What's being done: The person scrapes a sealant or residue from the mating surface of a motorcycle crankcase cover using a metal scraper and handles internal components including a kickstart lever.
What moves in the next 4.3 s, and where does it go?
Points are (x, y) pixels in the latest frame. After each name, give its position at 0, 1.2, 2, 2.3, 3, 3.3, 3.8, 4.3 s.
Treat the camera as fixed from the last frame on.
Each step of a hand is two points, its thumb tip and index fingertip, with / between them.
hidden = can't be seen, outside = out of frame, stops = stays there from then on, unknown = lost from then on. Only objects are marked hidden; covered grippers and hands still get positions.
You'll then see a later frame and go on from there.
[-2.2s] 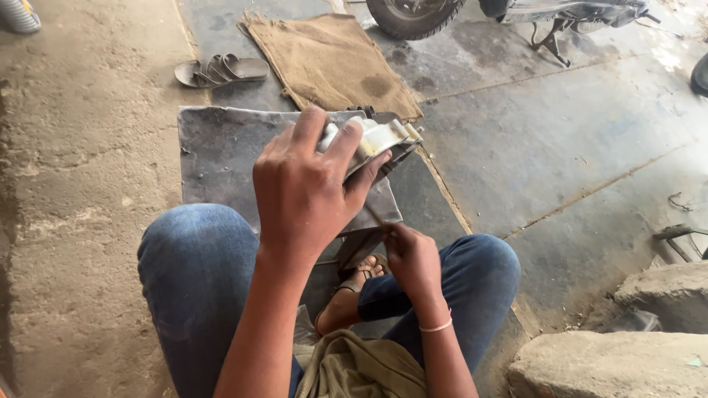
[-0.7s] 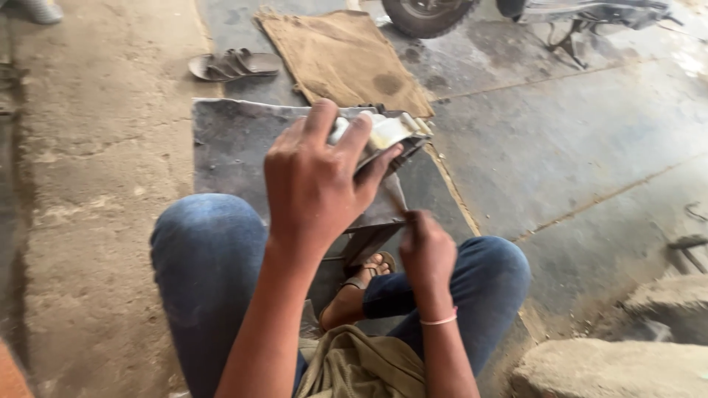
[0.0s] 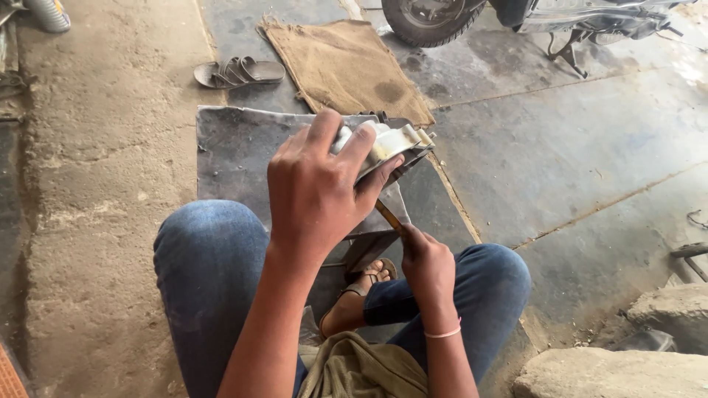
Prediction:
yellow hacksaw blade scraper: (388, 216) (408, 210) (382, 217) (377, 216) (367, 234) (366, 234) (367, 238) (365, 240)
left hand: (401, 161)/(365, 131) (402, 165)/(366, 135) (397, 162)/(364, 134) (398, 162)/(363, 134) (399, 168)/(367, 145) (395, 168)/(368, 142) (399, 169)/(372, 141) (403, 172)/(374, 144)
right hand: (406, 237)/(403, 225) (423, 235)/(424, 222) (387, 230)/(389, 217) (383, 230)/(386, 217) (374, 230)/(365, 230) (365, 235)/(350, 227) (367, 234)/(353, 233) (365, 233)/(351, 223)

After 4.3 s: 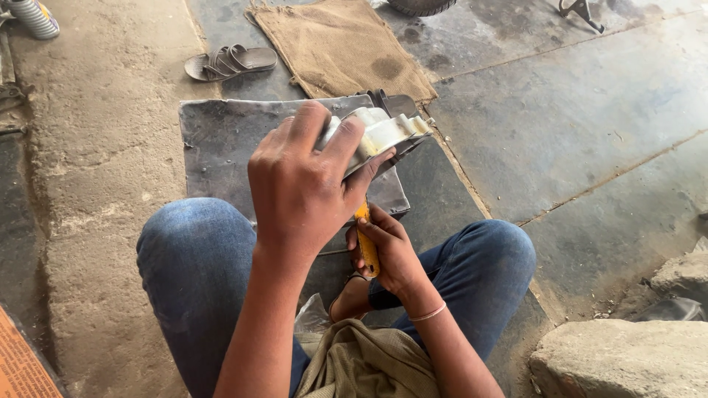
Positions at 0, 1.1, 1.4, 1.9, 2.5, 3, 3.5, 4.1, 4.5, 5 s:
silver crankcase cover: (358, 148) (367, 151) (360, 151) (372, 161) (356, 151) (340, 152) (332, 150) (329, 147) stops
yellow hacksaw blade scraper: (365, 226) (355, 209) (364, 189) (398, 204) (394, 195) (414, 188) (423, 170) (428, 168) stops
left hand: (388, 153)/(353, 124) (389, 156)/(351, 138) (372, 149)/(329, 138) (389, 180)/(354, 157) (365, 165)/(321, 144) (348, 149)/(305, 129) (341, 144)/(299, 130) (347, 147)/(301, 129) (353, 154)/(308, 134) (362, 157)/(317, 132)
right hand: (365, 218)/(350, 208) (350, 229)/(346, 198) (389, 218)/(372, 182) (392, 210)/(400, 181) (401, 215)/(400, 197) (419, 212)/(417, 186) (443, 198)/(441, 179) (444, 195)/(442, 176) (446, 197)/(443, 180) (453, 185)/(446, 173)

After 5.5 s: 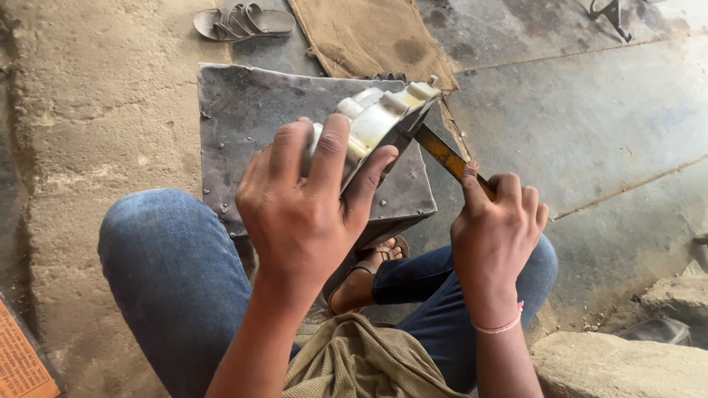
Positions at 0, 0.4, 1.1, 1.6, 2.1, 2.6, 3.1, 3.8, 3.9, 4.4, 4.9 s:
silver crankcase cover: (365, 133) (372, 133) (362, 138) (362, 140) (366, 138) (370, 138) (369, 145) stops
yellow hacksaw blade scraper: (451, 161) (452, 159) (457, 163) (459, 160) (456, 151) (465, 136) (470, 140) (473, 142) stops
left hand: (394, 153)/(343, 123) (382, 149)/(335, 123) (358, 133)/(314, 123) (357, 134)/(315, 123) (366, 142)/(322, 124) (377, 145)/(330, 118) (362, 149)/(329, 126) (352, 155)/(329, 122) (349, 156)/(329, 122) (351, 150)/(327, 118) (350, 156)/(334, 120)
right hand: (482, 196)/(468, 167) (454, 197)/(469, 165) (460, 193)/(472, 166) (458, 186)/(476, 158) (463, 180)/(479, 155) (478, 158)/(489, 139) (484, 152)/(487, 136) (485, 154)/(492, 139) stops

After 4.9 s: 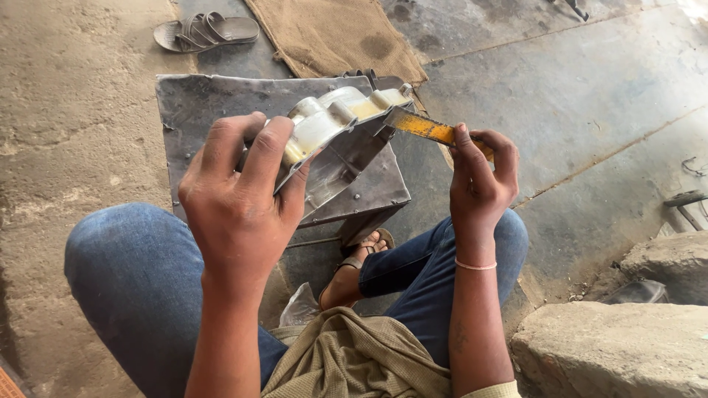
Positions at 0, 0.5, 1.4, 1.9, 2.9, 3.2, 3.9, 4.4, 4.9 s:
silver crankcase cover: (331, 142) (329, 140) (324, 143) (315, 145) (293, 148) (291, 162) (284, 178) (279, 179) (268, 180)
yellow hacksaw blade scraper: (439, 133) (438, 130) (442, 130) (420, 154) (335, 247) (338, 289) (346, 253) (369, 229) (306, 277)
left hand: (312, 154)/(289, 120) (312, 154)/(286, 120) (300, 146)/(274, 122) (282, 136)/(255, 123) (275, 138)/(224, 121) (245, 133)/(234, 123) (187, 149)/(225, 129) (179, 162)/(226, 131) (151, 161)/(210, 131)
right hand: (452, 143)/(457, 127) (452, 142)/(456, 126) (458, 143)/(456, 134) (425, 180)/(427, 158) (329, 256)/(319, 248) (332, 268)/(325, 289) (367, 220)/(373, 274) (393, 249)/(355, 219) (339, 294)/(321, 282)

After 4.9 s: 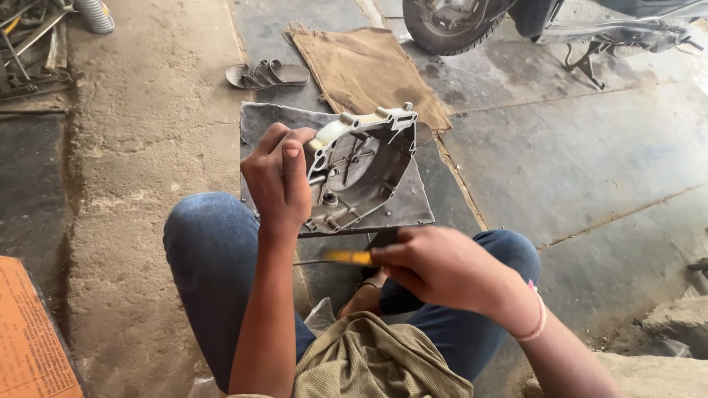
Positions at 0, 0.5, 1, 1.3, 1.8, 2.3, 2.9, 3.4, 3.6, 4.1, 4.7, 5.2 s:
silver crankcase cover: (354, 168) (356, 168) (357, 168) (358, 167) (361, 167) (367, 163) (365, 163) (368, 162) (366, 161) (355, 163) (363, 159) (343, 158)
yellow hacksaw blade scraper: (363, 258) (373, 207) (442, 139) (429, 177) (371, 209) (357, 209) (359, 216) (359, 211) (359, 220) (409, 202) (391, 203) (390, 206)
left hand: (290, 139)/(314, 133) (294, 140)/(319, 135) (301, 142)/(321, 134) (303, 141)/(321, 133) (298, 140)/(322, 133) (308, 141)/(325, 133) (311, 143)/(326, 136) (317, 141)/(327, 137) (315, 141)/(323, 135) (281, 137)/(291, 143) (330, 152)/(301, 134) (310, 139)/(286, 132)
right hand: (391, 273)/(374, 265) (394, 228)/(383, 209) (455, 157)/(443, 139) (431, 189)/(419, 160) (390, 247)/(380, 211) (375, 256)/(361, 220) (381, 258)/(370, 226) (382, 253)/(372, 222) (372, 253)/(370, 225) (405, 229)/(395, 215) (375, 234)/(385, 216) (376, 237)/(385, 219)

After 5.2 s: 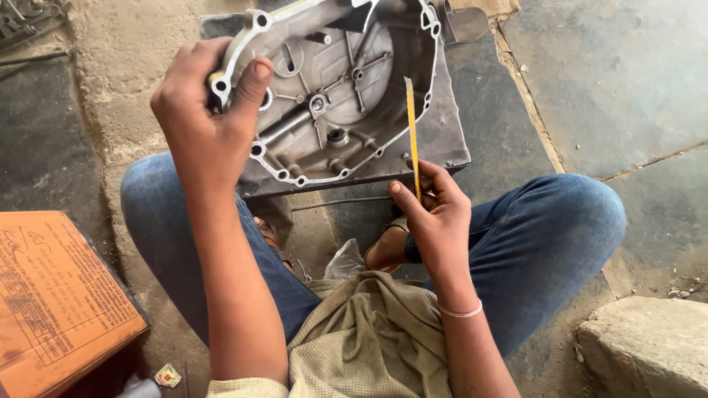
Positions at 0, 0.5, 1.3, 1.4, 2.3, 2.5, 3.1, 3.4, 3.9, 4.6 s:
silver crankcase cover: (330, 88) (329, 93) (350, 97) (349, 97) (357, 130) (362, 149) (377, 150) (369, 137) (352, 113) (344, 118)
yellow hacksaw blade scraper: (414, 144) (413, 148) (429, 135) (429, 137) (411, 240) (450, 251) (461, 249) (456, 229) (437, 209) (452, 205)
left hand: (268, 69)/(248, 58) (257, 61)/(242, 64) (308, 108)/(283, 56) (305, 114)/(282, 59) (323, 168)/(317, 164) (342, 209)/(337, 211) (357, 228)/(355, 227) (349, 221)/(351, 201) (331, 211)/(294, 177) (330, 213)/(295, 179)
right hand: (393, 186)/(408, 161) (394, 187)/(408, 163) (406, 178)/(417, 159) (406, 179)/(417, 159) (416, 239)/(401, 239) (454, 243)/(442, 237) (464, 247)/(449, 232) (451, 229)/(440, 215) (432, 212)/(417, 199) (430, 219)/(413, 206)

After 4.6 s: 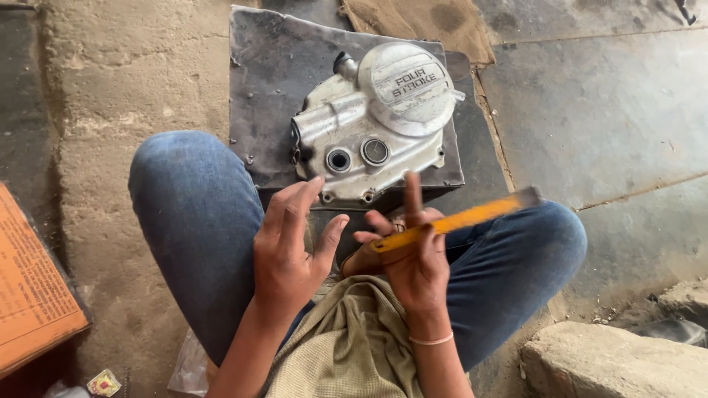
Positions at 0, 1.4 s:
yellow hacksaw blade scraper: (456, 220) (394, 183)
left hand: (345, 216)/(318, 179) (325, 128)/(288, 77)
right hand: (433, 230)/(420, 217) (412, 223)/(389, 167)

